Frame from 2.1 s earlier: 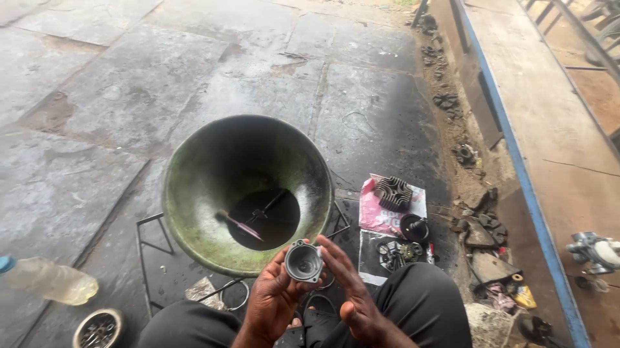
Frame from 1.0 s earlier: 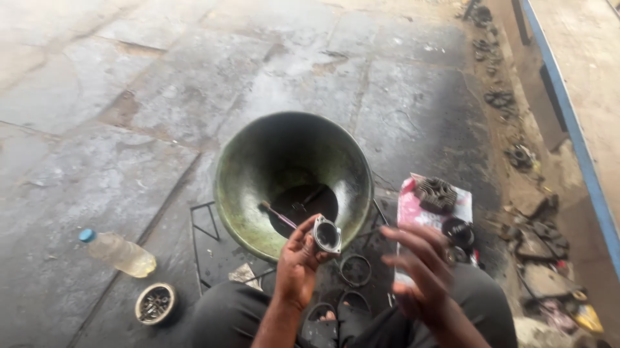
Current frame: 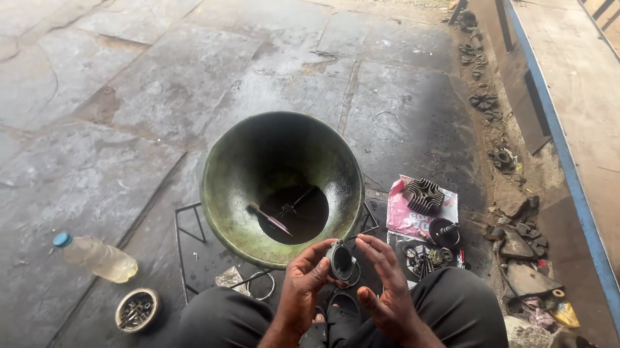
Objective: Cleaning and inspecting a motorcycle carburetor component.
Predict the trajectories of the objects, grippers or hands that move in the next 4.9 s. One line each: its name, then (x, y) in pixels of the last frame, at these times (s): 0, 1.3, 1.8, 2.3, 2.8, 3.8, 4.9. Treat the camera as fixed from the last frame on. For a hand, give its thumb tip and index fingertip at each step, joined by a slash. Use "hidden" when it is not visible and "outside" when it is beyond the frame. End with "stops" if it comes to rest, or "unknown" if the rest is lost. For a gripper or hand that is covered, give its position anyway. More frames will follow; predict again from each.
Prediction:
gray metal carburetor float bowl: (340, 261) (334, 254) (332, 252) (329, 252) (331, 252) stops
left hand: (328, 257)/(337, 241) (329, 260)/(329, 238) (330, 262)/(326, 238) (329, 263)/(324, 238) (330, 266)/(325, 239) (333, 267)/(322, 240) (342, 270)/(326, 246)
right hand: (360, 289)/(359, 242) (344, 292)/(348, 251) (341, 289)/(346, 255) (335, 289)/(346, 261) (338, 286)/(345, 253) (355, 282)/(350, 254) (353, 285)/(349, 252)

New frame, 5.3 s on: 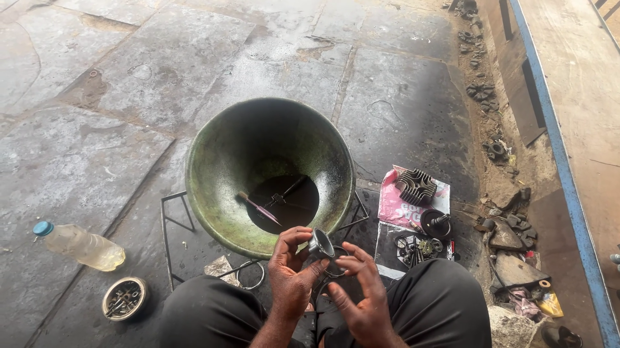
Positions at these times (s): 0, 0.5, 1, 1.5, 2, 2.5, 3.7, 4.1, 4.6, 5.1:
gray metal carburetor float bowl: (321, 245) (342, 255) (343, 259) (341, 254) (340, 252) (337, 250) (335, 250) (337, 253) (334, 251) (330, 248)
left hand: (328, 261)/(311, 239) (333, 271)/(329, 249) (327, 259)/(331, 245) (332, 264)/(334, 237) (332, 264)/(333, 235) (332, 263)/(328, 233) (337, 270)/(322, 238) (340, 273)/(325, 241) (341, 271)/(324, 242) (338, 267)/(321, 241)
right hand: (330, 286)/(338, 258) (352, 271)/(365, 240) (357, 273)/(371, 237) (356, 274)/(361, 243) (350, 278)/(354, 244) (349, 282)/(354, 248) (352, 285)/(355, 253) (350, 285)/(350, 245) (345, 283)/(347, 250) (342, 286)/(345, 250)

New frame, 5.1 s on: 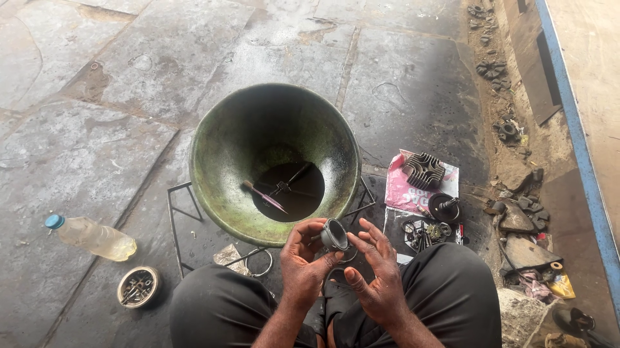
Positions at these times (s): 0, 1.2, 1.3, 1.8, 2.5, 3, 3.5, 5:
gray metal carburetor float bowl: (333, 235) (331, 234) (337, 235) (350, 238) (352, 245) (350, 244) stops
left hand: (341, 254)/(324, 228) (337, 252)/(317, 225) (342, 252)/(323, 227) (344, 254)/(335, 231) (342, 257)/(349, 229) (341, 256)/(348, 227) stops
right hand: (346, 272)/(348, 237) (354, 267)/(358, 238) (353, 262)/(365, 227) (366, 253)/(384, 222) (370, 257)/(377, 231) (354, 264)/(363, 233) (352, 262)/(362, 231) (352, 264)/(365, 235)

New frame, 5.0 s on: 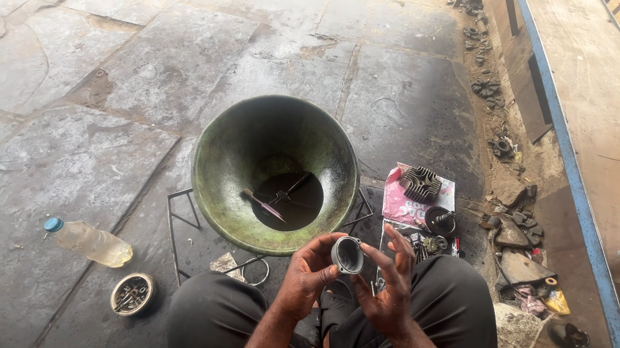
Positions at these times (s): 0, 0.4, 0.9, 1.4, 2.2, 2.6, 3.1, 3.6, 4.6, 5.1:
gray metal carburetor float bowl: (347, 255) (343, 253) (340, 250) (341, 252) (339, 250) (338, 250) (343, 252) (379, 281) hidden hidden
left hand: (338, 268)/(344, 237) (338, 267)/(340, 235) (333, 264)/(334, 232) (333, 262)/(339, 235) (321, 247)/(338, 237) (320, 246)/(335, 234) (335, 266)/(333, 236) (365, 290)/(368, 262) (609, 254)/(585, 194) (573, 313)/(576, 250)
right hand: (352, 274)/(365, 246) (347, 278)/(360, 248) (353, 284)/(362, 262) (351, 280)/(362, 249) (350, 280)/(359, 249) (351, 285)/(361, 255) (359, 283)/(377, 246) (393, 300)/(422, 255) unknown

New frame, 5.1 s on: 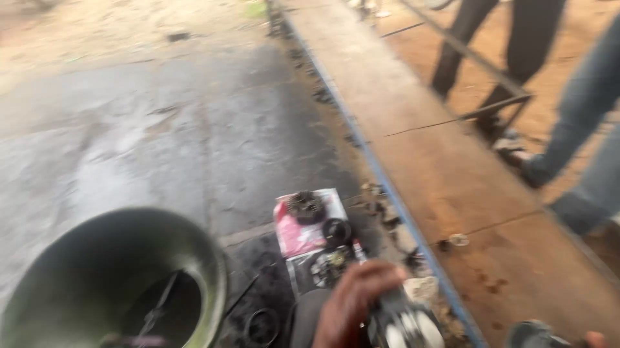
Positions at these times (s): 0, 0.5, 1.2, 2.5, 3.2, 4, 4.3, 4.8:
carburetor body with white float: (404, 324) outside outside outside outside outside outside outside
left hand: outside/(392, 287) outside outside outside outside outside outside outside

